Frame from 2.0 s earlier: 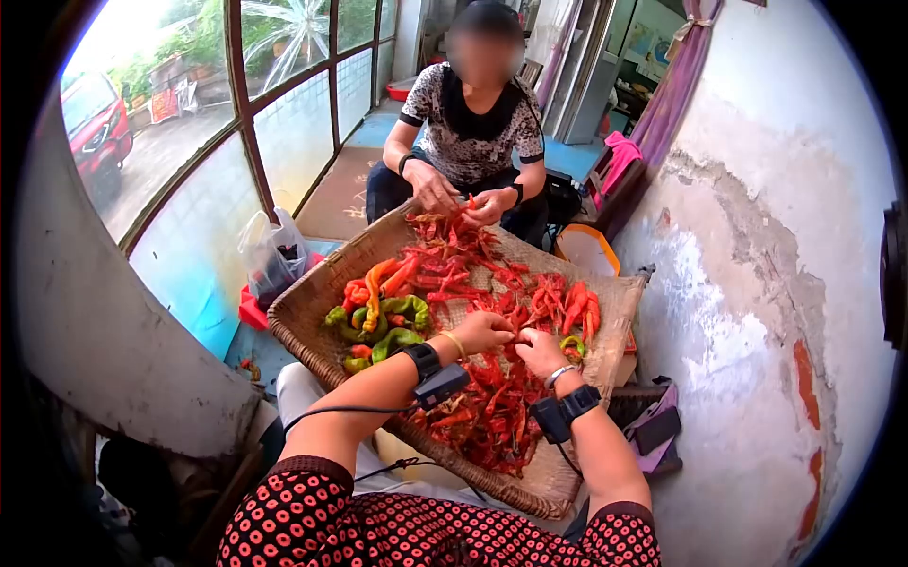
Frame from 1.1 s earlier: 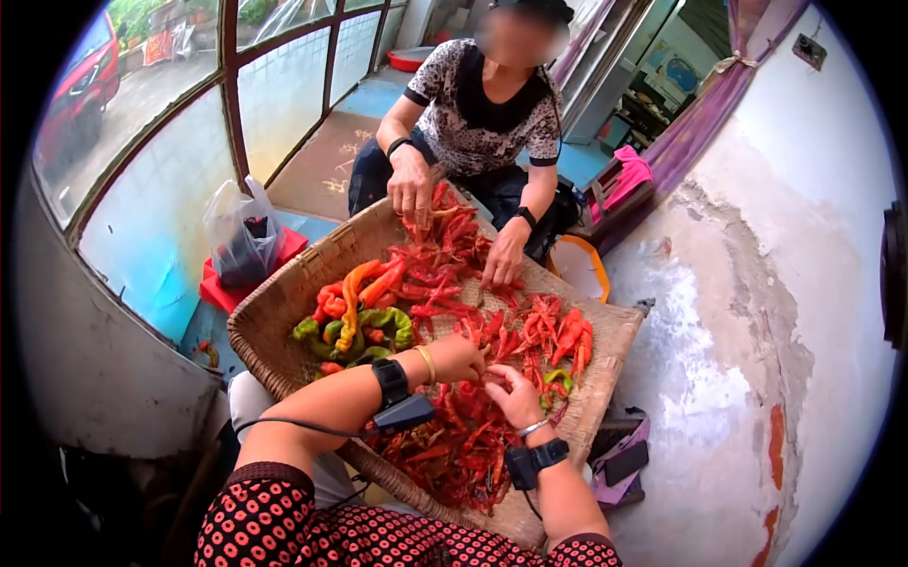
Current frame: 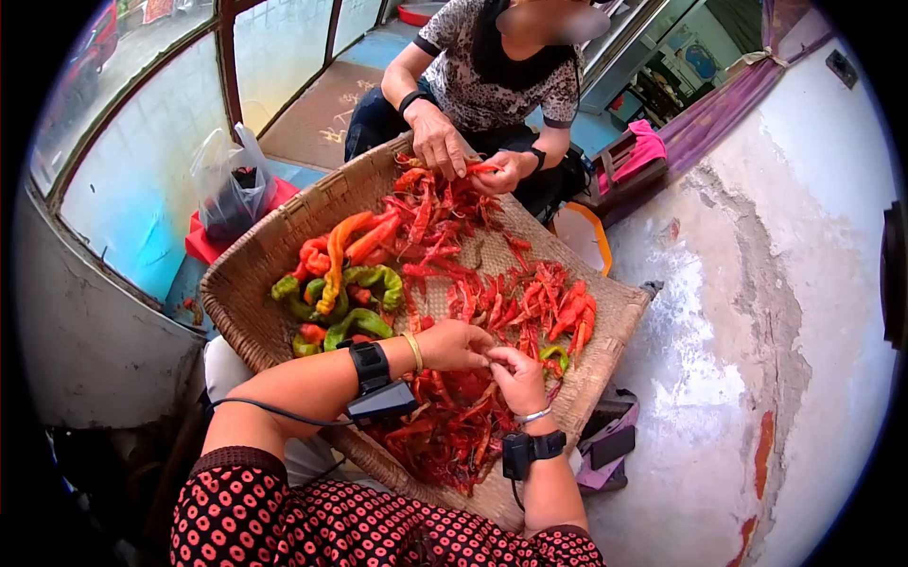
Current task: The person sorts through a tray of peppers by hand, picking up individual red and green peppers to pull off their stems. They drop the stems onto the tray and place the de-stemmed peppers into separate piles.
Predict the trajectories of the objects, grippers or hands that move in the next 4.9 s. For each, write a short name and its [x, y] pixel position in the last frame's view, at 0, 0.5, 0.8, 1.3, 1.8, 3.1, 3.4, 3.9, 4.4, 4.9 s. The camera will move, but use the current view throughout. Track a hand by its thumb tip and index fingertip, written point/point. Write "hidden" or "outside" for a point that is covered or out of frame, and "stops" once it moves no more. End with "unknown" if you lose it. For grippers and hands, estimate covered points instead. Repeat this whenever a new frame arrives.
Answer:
left hand: [485, 356]/[489, 342] [492, 375]/[485, 375] [495, 341]/[484, 348] [481, 352]/[483, 343] [461, 375]/[465, 370] [461, 364]/[461, 358] [460, 270]/[455, 250] [488, 347]/[478, 353] [468, 348]/[475, 328] [477, 368]/[486, 352]
right hand: [494, 360]/[491, 350] [515, 353]/[515, 346] [519, 343]/[522, 328] [465, 376]/[467, 367] [477, 370]/[477, 357] [506, 348]/[507, 335] [502, 349]/[501, 338] [503, 350]/[504, 335] [472, 373]/[475, 350] [500, 354]/[499, 347]

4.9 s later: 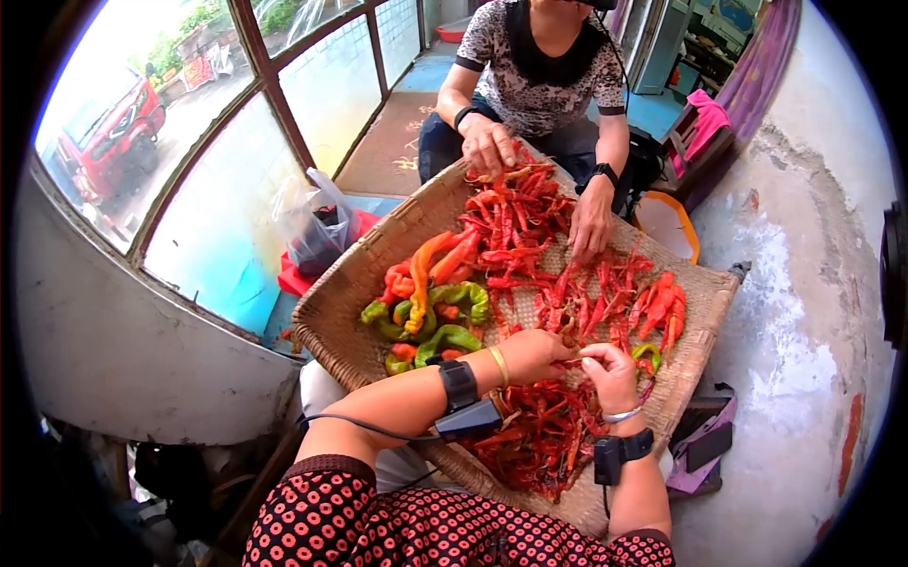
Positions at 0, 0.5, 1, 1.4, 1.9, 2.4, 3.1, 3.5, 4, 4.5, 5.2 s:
small red pepper: hidden hidden hidden [572, 366] [570, 342] hidden hidden hidden hidden hidden hidden
left hand: [562, 373]/[571, 357] [526, 269]/[510, 250] [545, 383]/[544, 372] [579, 384]/[576, 378] [568, 354]/[562, 364] [552, 348]/[558, 332] [535, 368]/[536, 361] [529, 372]/[529, 363] [568, 366]/[554, 365] [559, 346]/[557, 344] [529, 257]/[536, 273]
right hand: [584, 357]/[582, 350] [613, 361]/[626, 337] [604, 366]/[605, 351] [579, 361]/[578, 349] [587, 353]/[585, 340] [559, 385]/[562, 361] [586, 363]/[596, 351] [578, 363]/[588, 363] [581, 349]/[580, 343] [562, 367]/[572, 365] [592, 367]/[590, 357]

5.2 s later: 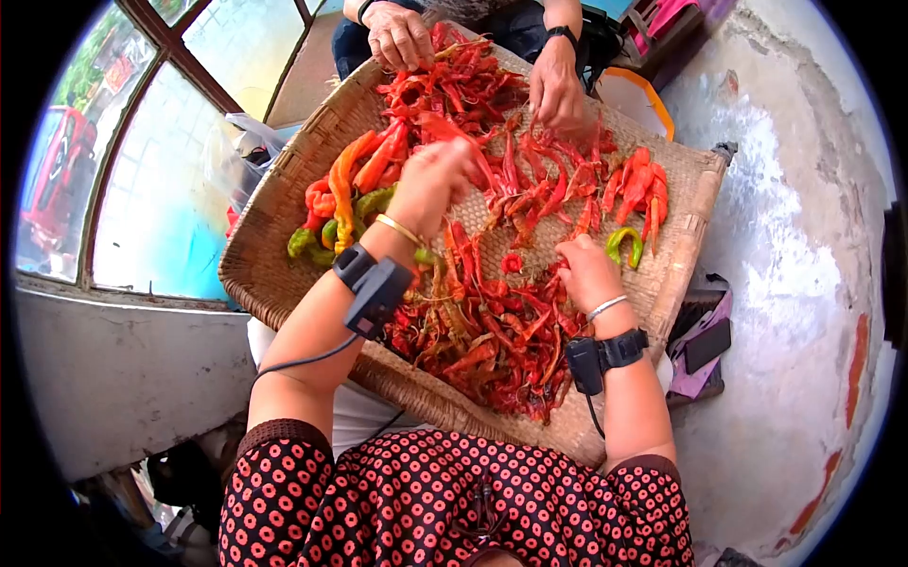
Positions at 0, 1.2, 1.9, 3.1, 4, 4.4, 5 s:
tapered orange-red pepper: hidden hidden hidden hidden hidden [563, 238] [466, 149]
left hand: [459, 137]/[473, 156] [530, 240]/[528, 231] [498, 238]/[481, 237] [487, 260]/[492, 245] [458, 142]/[462, 136] [525, 273]/[534, 254] [482, 167]/[480, 183]
right hand: [564, 263]/[560, 250] [557, 241]/[546, 239] [542, 270]/[557, 271] [551, 283]/[554, 267] [517, 293]/[516, 280] [544, 252]/[542, 249] [528, 262]/[533, 237]

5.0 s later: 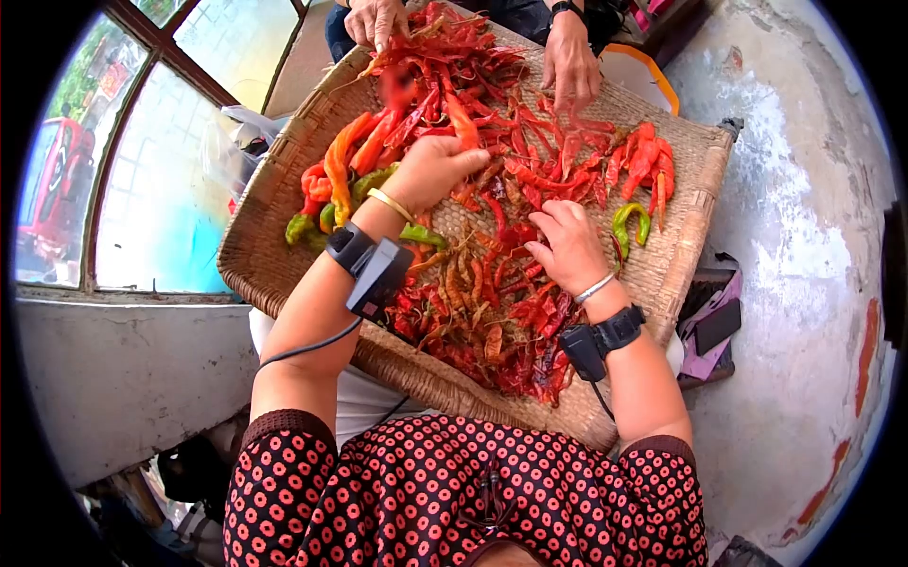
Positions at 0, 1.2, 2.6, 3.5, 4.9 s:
tapered orange-red pepper: [463, 125] [449, 112] stops
left hand: [480, 143]/[478, 159] [460, 134]/[457, 129] [489, 224]/[505, 216] [515, 207]/[519, 193] [517, 235]/[526, 217]
right hand: [531, 240]/[536, 214] [552, 238]/[548, 221] [538, 250]/[537, 246] [557, 245]/[558, 236] [521, 266]/[530, 252]

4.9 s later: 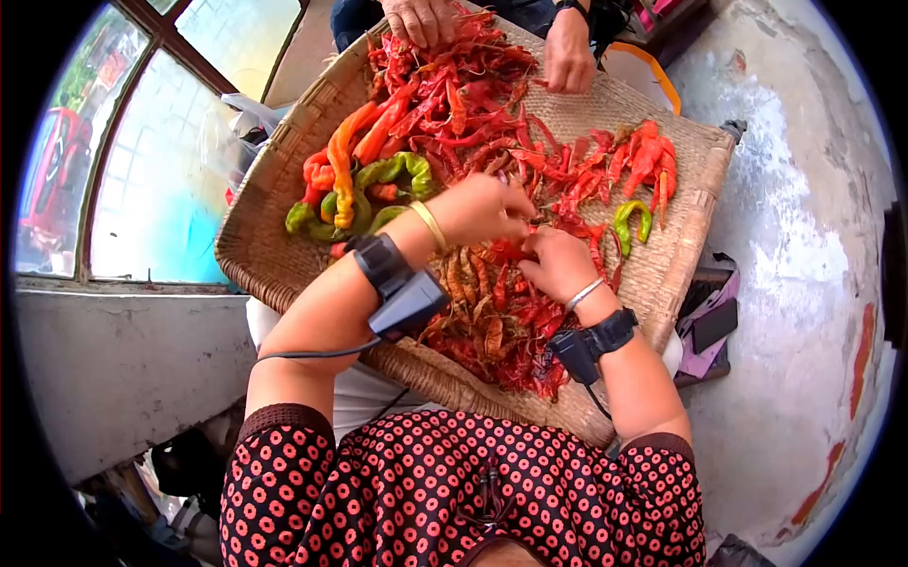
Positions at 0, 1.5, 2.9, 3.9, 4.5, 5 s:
left hand: [522, 228]/[530, 210] [536, 235]/[547, 212] [513, 255]/[535, 230] [548, 229]/[557, 208] [541, 245]/[537, 232] [483, 121]/[464, 101]
right hand: [523, 259]/[532, 246] [542, 226]/[544, 225] [572, 242]/[573, 219] [590, 234]/[583, 225] [598, 216]/[591, 209] [579, 253]/[581, 242]

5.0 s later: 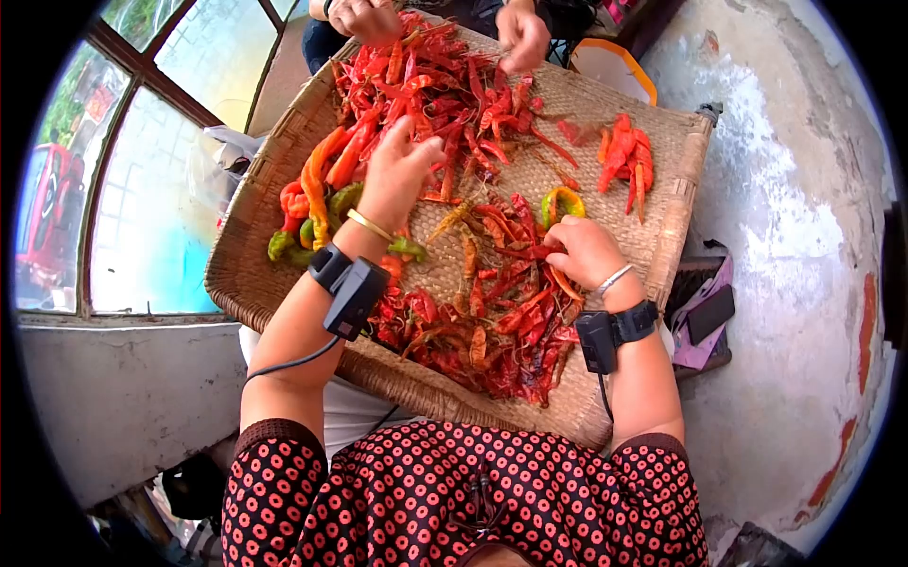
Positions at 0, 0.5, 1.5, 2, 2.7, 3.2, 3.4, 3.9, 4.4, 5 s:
curved yellow-green pepper: [562, 198] [562, 198] [553, 206] [565, 180] [483, 160] [352, 101] [324, 117] [324, 178] stops
long orange-red pepper: hidden hidden hidden hidden hidden hidden hidden [575, 242] [547, 234] [568, 217]
left hand: [441, 136]/[424, 118] [511, 249]/[519, 228] [531, 326]/[548, 310] [514, 308]/[509, 302] [457, 145]/[468, 138] [330, 112]/[340, 114] [303, 128]/[317, 126] [296, 196]/[283, 173] [543, 279]/[546, 261] [466, 169]/[472, 181]
right hand: [555, 256]/[557, 245] [549, 243]/[550, 238] [552, 228]/[563, 193] [583, 197]/[584, 177] [558, 214]/[561, 197] [558, 236]/[558, 230] [585, 224]/[584, 223] [598, 225]/[599, 229] [553, 248]/[553, 242] [574, 213]/[573, 215]

